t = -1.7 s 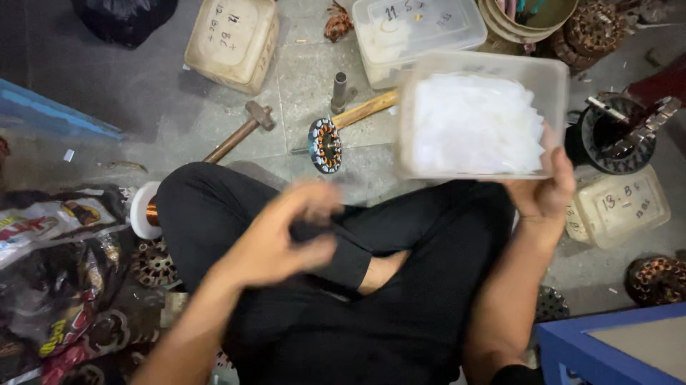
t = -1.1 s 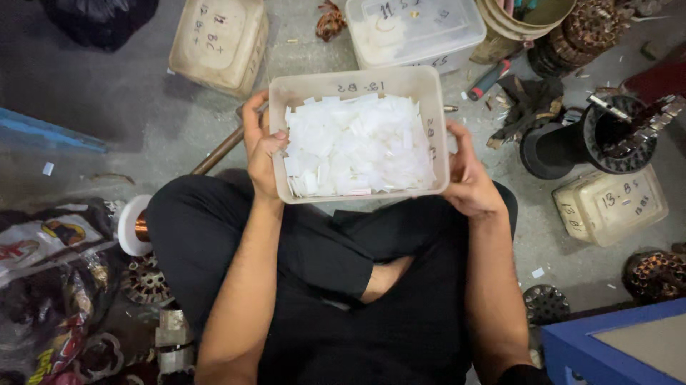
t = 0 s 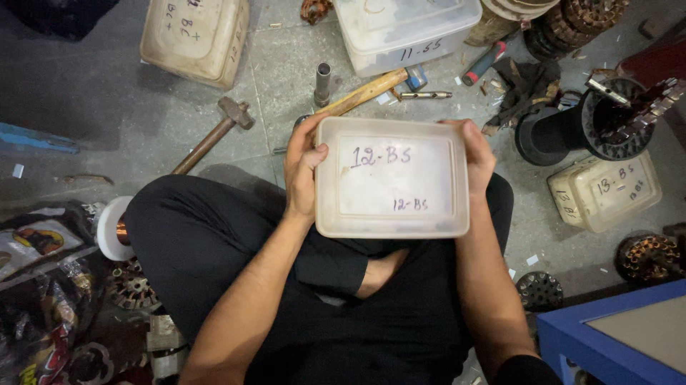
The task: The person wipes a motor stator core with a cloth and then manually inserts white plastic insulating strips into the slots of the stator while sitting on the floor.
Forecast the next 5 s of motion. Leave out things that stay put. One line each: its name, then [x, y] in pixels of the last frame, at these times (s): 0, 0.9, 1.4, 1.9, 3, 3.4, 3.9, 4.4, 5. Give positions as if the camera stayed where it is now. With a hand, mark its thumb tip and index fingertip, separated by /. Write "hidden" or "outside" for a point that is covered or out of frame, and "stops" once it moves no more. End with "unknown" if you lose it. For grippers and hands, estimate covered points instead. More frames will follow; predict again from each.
translucent plastic box of white strips: [392, 182] [377, 175] [391, 152] [389, 112] [170, 10] [186, 41] [218, 47] [255, 53] outside
translucent lid marked 12-BS: [392, 178] [376, 170] [391, 149] [390, 107] outside hidden hidden hidden outside
copper-wound stator with shaft: [312, 141] [312, 141] [312, 141] hidden [327, 157] [395, 138] [524, 121] [518, 136] [518, 136]
bare dark stator core: [538, 292] [538, 292] [538, 292] [538, 292] [538, 292] [538, 292] [538, 292] [538, 292] [558, 278]
left hand: [322, 151]/[326, 114] [316, 143]/[301, 108] [343, 151]/[296, 104] [332, 138]/[295, 102] [143, 41]/[141, 60] [135, 75]/[135, 84] unknown
right hand: [467, 128]/[449, 126] [423, 162]/[430, 105] [436, 144]/[448, 111] [445, 162]/[443, 106] [333, 189]/[338, 150] [411, 128]/[398, 133] [527, 127]/[515, 128] [549, 186]/[567, 196] [566, 259]/[595, 280]

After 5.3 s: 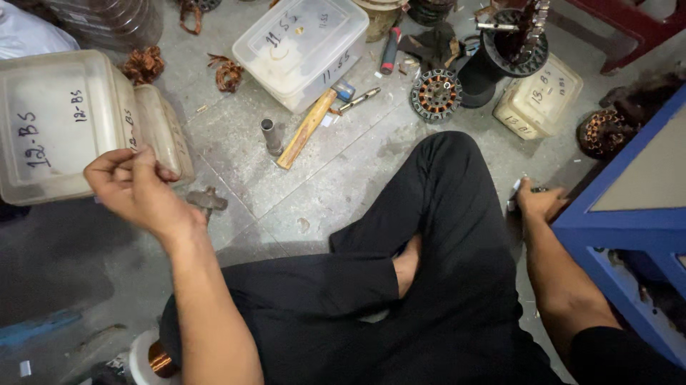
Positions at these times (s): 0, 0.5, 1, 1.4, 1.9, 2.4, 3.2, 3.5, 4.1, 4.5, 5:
translucent plastic box of white strips: [66, 126] [121, 181] stops
translucent lid marked 12-BS: [45, 126] [120, 179] stops
bare dark stator core: [530, 197] [520, 161] [313, 179] [295, 180] [296, 181] [298, 184] [297, 182] [295, 185] [302, 190] stops
left hand: [146, 151]/[126, 158] [209, 154]/[196, 152] [313, 187]/[300, 162] [287, 185]/[284, 173] [295, 187]/[288, 178] [291, 186]/[284, 176] [291, 187]/[285, 174] [287, 187]/[282, 176] [294, 185]/[291, 181] [294, 188]/[293, 178] [296, 190]/[297, 178]
right hand: [525, 175]/[574, 183] [509, 148]/[538, 139] [307, 157]/[306, 148] [302, 190]/[292, 170] [301, 179]/[300, 173] [310, 175]/[306, 171] [306, 172]/[305, 169] [303, 175]/[301, 162] [319, 167]/[318, 155] [303, 182]/[305, 173] [306, 179]/[308, 176]

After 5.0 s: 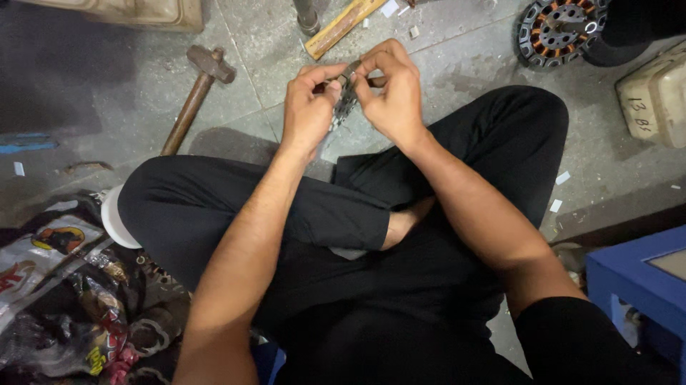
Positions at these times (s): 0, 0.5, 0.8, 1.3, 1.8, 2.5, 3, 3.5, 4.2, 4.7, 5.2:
bare dark stator core: [343, 95] [340, 100] [345, 81] [350, 78] [341, 80] [344, 81] [351, 77] [354, 83] [357, 90] [355, 98] [350, 99]
left hand: [340, 86]/[346, 69] [331, 71]/[325, 73] [337, 73]/[333, 65] [341, 74]/[325, 60] [331, 82]/[318, 67] [339, 80]/[305, 40] [349, 88]/[342, 40] [358, 86]/[350, 51] [331, 80]/[320, 53] [346, 80]/[347, 73] [341, 82]/[349, 69]
right hand: [358, 75]/[361, 73] [373, 73]/[378, 57] [346, 74]/[354, 64] [360, 67]/[369, 67] [350, 72]/[353, 54] [349, 70]/[352, 51] [365, 58]/[368, 62] [364, 63]/[365, 59] [358, 79]/[362, 64] [358, 80]/[358, 67] [361, 72]/[364, 71]

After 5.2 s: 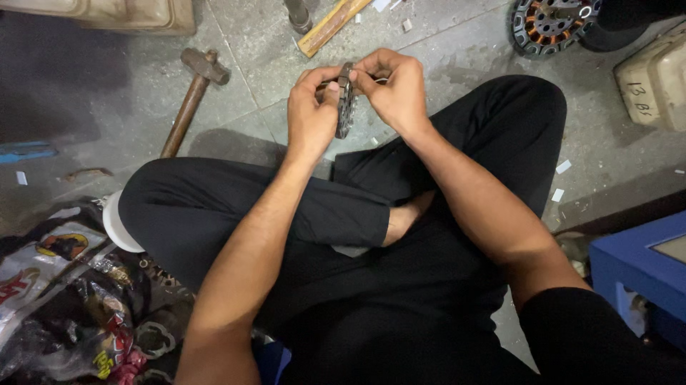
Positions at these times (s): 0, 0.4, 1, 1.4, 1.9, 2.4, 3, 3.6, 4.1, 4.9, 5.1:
bare dark stator core: [345, 101] [339, 97] [341, 80] [336, 84] [341, 88] [336, 94] [339, 100] [335, 92] [341, 91] [332, 96] [341, 81]
left hand: [335, 85]/[342, 72] [330, 84]/[328, 73] [339, 92]/[332, 67] [327, 87]/[321, 56] [335, 92]/[335, 64] [332, 77]/[325, 64] [338, 79]/[331, 79] [325, 74]/[325, 62] [336, 85]/[334, 67] [322, 78]/[321, 65] [333, 84]/[328, 64]
right hand: [355, 73]/[358, 72] [359, 77]/[365, 68] [344, 74]/[348, 64] [348, 68]/[356, 55] [350, 67]/[355, 62] [344, 68]/[349, 58] [348, 76]/[354, 74] [341, 79]/[347, 65] [350, 73]/[356, 71] [336, 83]/[344, 68] [341, 76]/[344, 60]

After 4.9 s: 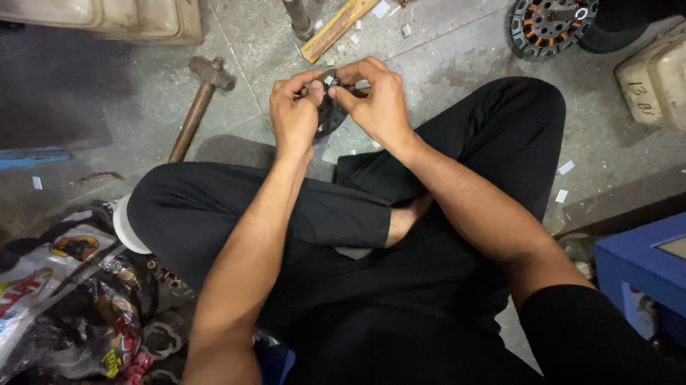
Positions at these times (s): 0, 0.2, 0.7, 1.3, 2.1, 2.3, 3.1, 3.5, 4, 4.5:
bare dark stator core: [329, 103] [337, 88] [341, 87] [338, 93] [341, 97] [338, 96] [343, 97] [339, 99] [336, 107] [342, 105]
left hand: [320, 86]/[319, 73] [330, 91]/[325, 72] [336, 92]/[328, 69] [333, 80]/[333, 66] [334, 93]/[329, 65] [323, 86]/[329, 72] [342, 86]/[341, 70] [333, 90]/[330, 69] [335, 89]/[334, 77] [341, 97]/[334, 76]
right hand: [332, 90]/[340, 75] [336, 83]/[339, 67] [352, 72]/[358, 69] [344, 76]/[345, 66] [360, 69]/[364, 73] [374, 64]/[381, 55] [351, 80]/[357, 80] [355, 82]/[363, 83] [346, 88]/[352, 79] [351, 87]/[359, 88]

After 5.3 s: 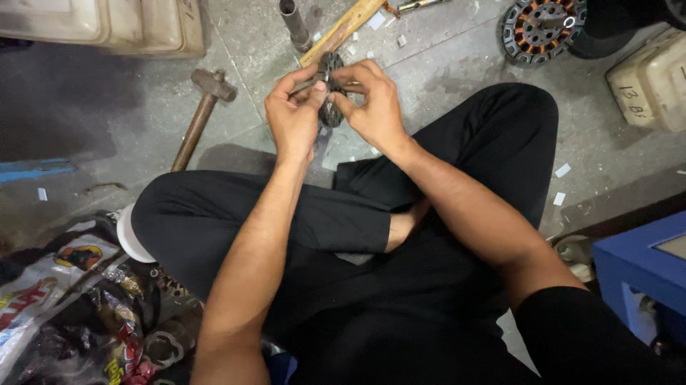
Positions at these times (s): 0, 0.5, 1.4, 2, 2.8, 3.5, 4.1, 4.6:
left hand: [324, 87]/[317, 69] [330, 87]/[326, 67] [319, 79]/[312, 69] [321, 79]/[320, 76] [315, 82]/[310, 72] [323, 86]/[324, 75] [323, 87]/[323, 85] [321, 103]/[322, 72]
right hand: [335, 96]/[335, 74] [342, 82]/[347, 80] [329, 96]/[329, 82] [334, 97]/[329, 86] [329, 101]/[337, 77] [343, 91]/[340, 82] [341, 84]/[344, 76] [341, 93]/[343, 82]

